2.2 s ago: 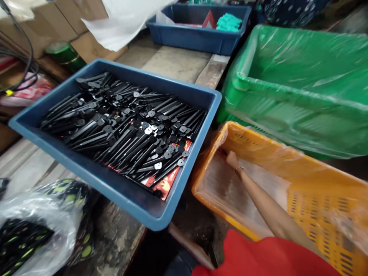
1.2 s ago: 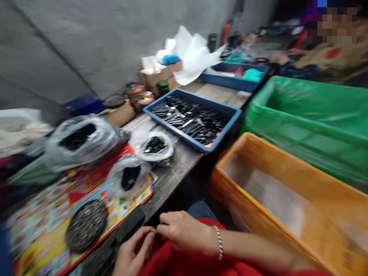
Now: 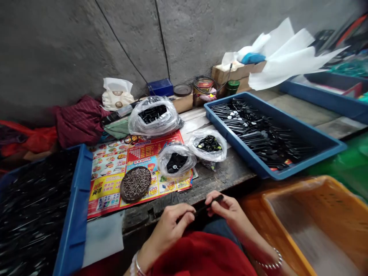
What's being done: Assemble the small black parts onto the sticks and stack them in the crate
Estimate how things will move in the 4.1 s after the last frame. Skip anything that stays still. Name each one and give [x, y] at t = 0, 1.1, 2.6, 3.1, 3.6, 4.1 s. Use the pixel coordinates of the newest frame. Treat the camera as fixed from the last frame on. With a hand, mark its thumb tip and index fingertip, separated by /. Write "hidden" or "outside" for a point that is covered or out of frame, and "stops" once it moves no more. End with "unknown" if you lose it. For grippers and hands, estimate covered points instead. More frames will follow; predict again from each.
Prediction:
black stick with rounded head: [209, 204] [215, 187] hidden hidden hidden [190, 227]
left hand: [193, 212]/[196, 219] [168, 150]/[171, 148] [185, 177]/[187, 179] [188, 179]/[192, 172] [178, 217]/[183, 212] [177, 221]/[179, 221]
right hand: [211, 202]/[208, 206] [208, 187]/[203, 186] unknown

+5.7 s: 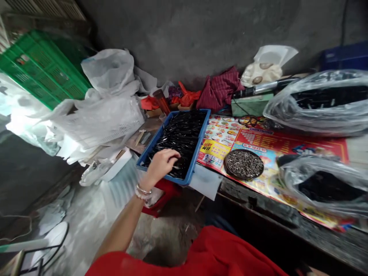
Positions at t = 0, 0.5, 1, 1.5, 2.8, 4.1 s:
black stick with rounded head: hidden hidden [299, 269] [346, 275] [348, 275] outside
thin black stick: hidden hidden [176, 146] [296, 229] [304, 248] outside
left hand: [177, 159]/[181, 159] [169, 159]/[176, 158] [176, 148]/[172, 142] [292, 231]/[288, 225] [304, 259]/[302, 253] [310, 251]/[308, 249]

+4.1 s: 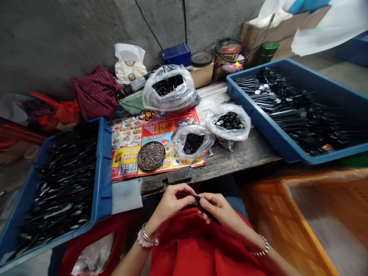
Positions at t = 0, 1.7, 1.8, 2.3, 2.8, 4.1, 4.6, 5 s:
black stick with rounded head: [206, 211] [214, 177] [209, 155] [178, 119] [180, 121] hidden hidden hidden
left hand: [196, 199]/[196, 198] [150, 97]/[159, 92] [147, 98]/[155, 95] [144, 93]/[150, 92] [147, 90]/[156, 88] unknown
right hand: [199, 199]/[194, 208] [208, 169]/[202, 169] [203, 154]/[195, 155] [175, 108]/[174, 114] [181, 115]/[178, 121] unknown

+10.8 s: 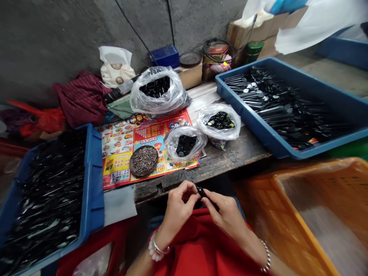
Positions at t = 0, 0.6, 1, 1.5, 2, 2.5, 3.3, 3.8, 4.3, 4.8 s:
black stick with rounded head: [205, 196] [203, 203] [203, 206] [203, 205] [205, 208] [210, 212] [200, 202] [199, 194] [183, 190] [189, 187]
small black handle piece: [198, 189] [195, 196] [195, 200] [195, 198] [196, 202] [198, 202] [195, 198] [195, 190] [186, 183] [194, 179]
left hand: [199, 195]/[197, 196] [200, 204]/[197, 194] [200, 205]/[196, 200] [201, 204]/[198, 198] [202, 206]/[204, 205] [202, 205]/[205, 206] [198, 203]/[198, 198] [200, 195]/[198, 190] [185, 184]/[184, 180] [195, 188]/[188, 181]
right hand: [205, 200]/[198, 194] [201, 205]/[202, 219] [199, 208]/[201, 223] [200, 207]/[203, 223] [203, 207]/[203, 218] [203, 206]/[206, 218] [204, 206]/[202, 219] [204, 199]/[201, 209] [227, 123]/[225, 122] [228, 123]/[224, 124]

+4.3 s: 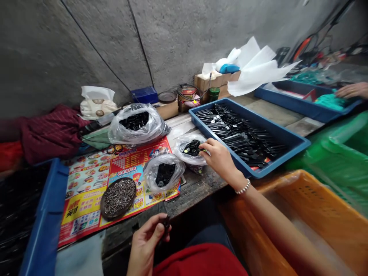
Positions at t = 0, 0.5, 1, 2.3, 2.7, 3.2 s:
black stick with rounded head: [163, 229] [170, 225] [174, 221] [174, 222] [176, 222] [180, 229]
small black handle piece: [167, 220] [174, 214] [178, 212] [174, 205] [178, 207] [183, 213]
left hand: [164, 222]/[165, 217] [175, 225]/[169, 216] [178, 224]/[174, 217] [180, 217]/[170, 209] [180, 219]/[171, 212] [183, 224]/[180, 219]
right hand: [202, 152]/[200, 150] [203, 151]/[200, 152] [204, 146]/[201, 148] [171, 256]/[170, 244] [171, 252]/[168, 252] [193, 229]/[189, 223]

